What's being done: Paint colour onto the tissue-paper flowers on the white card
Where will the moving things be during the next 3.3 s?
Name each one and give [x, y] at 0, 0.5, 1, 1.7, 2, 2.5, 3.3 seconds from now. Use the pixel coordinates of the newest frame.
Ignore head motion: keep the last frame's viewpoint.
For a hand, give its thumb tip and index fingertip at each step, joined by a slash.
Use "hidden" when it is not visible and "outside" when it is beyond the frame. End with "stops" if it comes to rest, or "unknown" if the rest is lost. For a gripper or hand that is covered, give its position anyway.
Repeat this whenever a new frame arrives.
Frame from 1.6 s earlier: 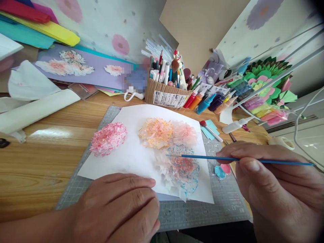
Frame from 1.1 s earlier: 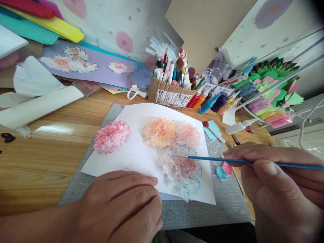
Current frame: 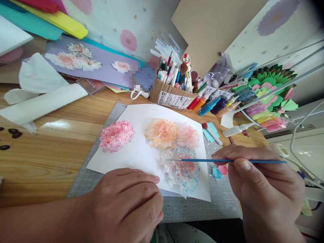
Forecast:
thin blue paintbrush: [227, 161] [234, 161] [231, 160] [232, 160] [231, 158] [231, 158] [223, 156]
left hand: [155, 205]/[161, 206] [157, 204]/[162, 206] [155, 202]/[160, 205] [172, 207]/[169, 198] [173, 207]/[167, 198] [159, 203]/[161, 207] [156, 199]/[161, 205]
right hand: [236, 162]/[232, 156] [242, 164]/[239, 156] [237, 164]/[235, 154] [231, 158]/[231, 152] [236, 157]/[233, 155] [228, 158]/[226, 150] [226, 156]/[222, 152]

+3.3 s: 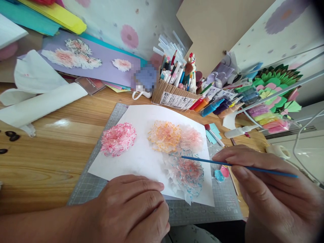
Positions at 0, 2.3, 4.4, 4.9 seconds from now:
thin blue paintbrush: [233, 165] [244, 185] [237, 184] [235, 182]
right hand: [235, 165]/[232, 162] [252, 186]/[251, 186] [240, 188]/[235, 185] unknown

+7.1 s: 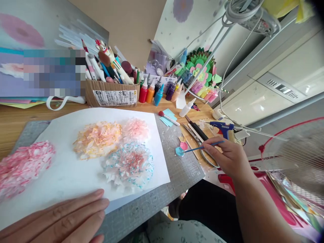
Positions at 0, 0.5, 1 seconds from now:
thin blue paintbrush: [201, 147] [224, 149] [163, 174]
white card with tissue-paper flowers: hidden [88, 161] [81, 168]
right hand: [204, 145]/[203, 146] [239, 152]/[236, 152] [173, 183]/[163, 172]

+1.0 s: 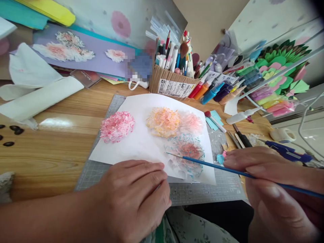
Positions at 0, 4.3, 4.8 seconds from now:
thin blue paintbrush: [246, 175] [267, 171] [277, 167]
right hand: [252, 188]/[259, 174] [269, 169]/[262, 168] [290, 165]/[285, 166]

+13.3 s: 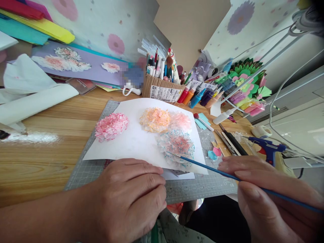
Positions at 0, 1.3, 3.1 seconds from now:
thin blue paintbrush: hidden [247, 171] [212, 124]
left hand: [160, 197]/[167, 196] [160, 196]/[165, 199] [158, 179]/[164, 192]

